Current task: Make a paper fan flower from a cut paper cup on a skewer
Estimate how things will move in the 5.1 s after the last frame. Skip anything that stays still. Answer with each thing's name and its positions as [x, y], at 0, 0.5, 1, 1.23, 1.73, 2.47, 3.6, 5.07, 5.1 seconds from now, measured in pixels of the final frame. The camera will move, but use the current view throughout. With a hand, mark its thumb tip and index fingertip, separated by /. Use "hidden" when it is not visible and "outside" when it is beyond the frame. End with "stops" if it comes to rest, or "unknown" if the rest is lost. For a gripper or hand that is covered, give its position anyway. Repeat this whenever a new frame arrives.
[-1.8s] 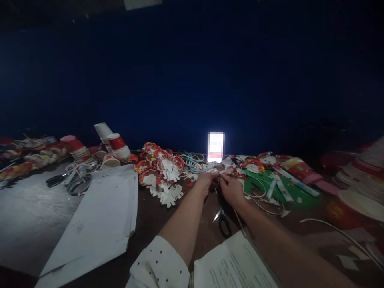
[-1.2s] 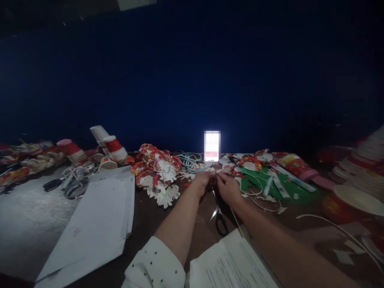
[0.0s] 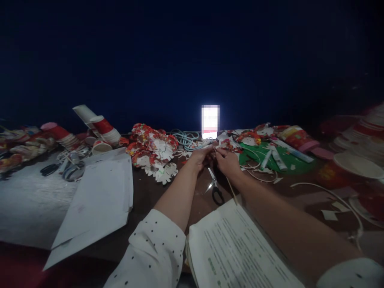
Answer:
right hand: [216, 152]/[211, 156] [216, 153]/[210, 150] [214, 153]/[210, 150] [213, 152]/[208, 153] [216, 152]/[213, 148] [213, 153]/[209, 154] [221, 149]/[223, 152] [214, 152]/[213, 158] [214, 152]/[213, 157]

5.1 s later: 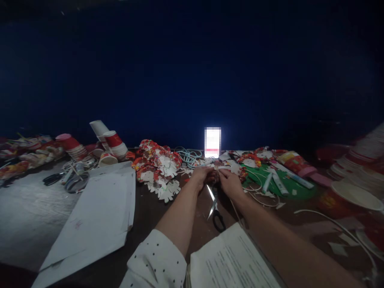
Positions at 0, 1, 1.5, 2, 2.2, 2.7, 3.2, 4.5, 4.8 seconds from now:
left hand: [216, 168]/[214, 169] [216, 168]/[215, 168] [218, 167]/[216, 169] [216, 168]/[217, 171] [218, 168]/[217, 170] [217, 167]/[214, 167] [216, 167]/[214, 168] [227, 171]/[225, 171] [238, 184]/[233, 174]
right hand: [217, 172]/[215, 177] [217, 172]/[213, 170] [217, 171]/[216, 166] [218, 173]/[214, 168] [219, 173]/[215, 169] [218, 171]/[215, 166] [219, 176]/[215, 170] [221, 176]/[219, 173] [220, 177]/[219, 171]

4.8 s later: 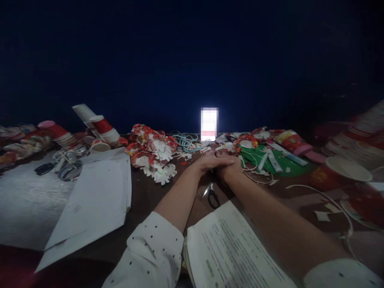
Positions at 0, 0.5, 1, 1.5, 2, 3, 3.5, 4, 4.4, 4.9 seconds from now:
thin wooden skewer: hidden hidden [226, 168] [226, 175] [229, 178] [221, 177] [223, 179] stops
left hand: [233, 164]/[229, 155] [228, 165]/[228, 156] [212, 146]/[213, 146] [212, 148]/[213, 149] stops
right hand: [217, 159]/[215, 154] [217, 158]/[217, 153] [217, 147]/[214, 143] [214, 151]/[210, 146] [215, 152]/[211, 147] [212, 153]/[210, 146] [211, 154]/[208, 150] [212, 153]/[209, 150] [213, 153]/[208, 154] [213, 153]/[208, 156]

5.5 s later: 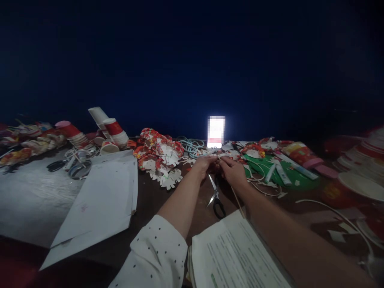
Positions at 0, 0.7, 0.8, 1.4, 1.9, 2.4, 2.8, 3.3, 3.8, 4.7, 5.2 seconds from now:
thin wooden skewer: [232, 187] [231, 189] [230, 190] [232, 194] [233, 194] [235, 195] [234, 196] [233, 194] [233, 193] [231, 193] [232, 196]

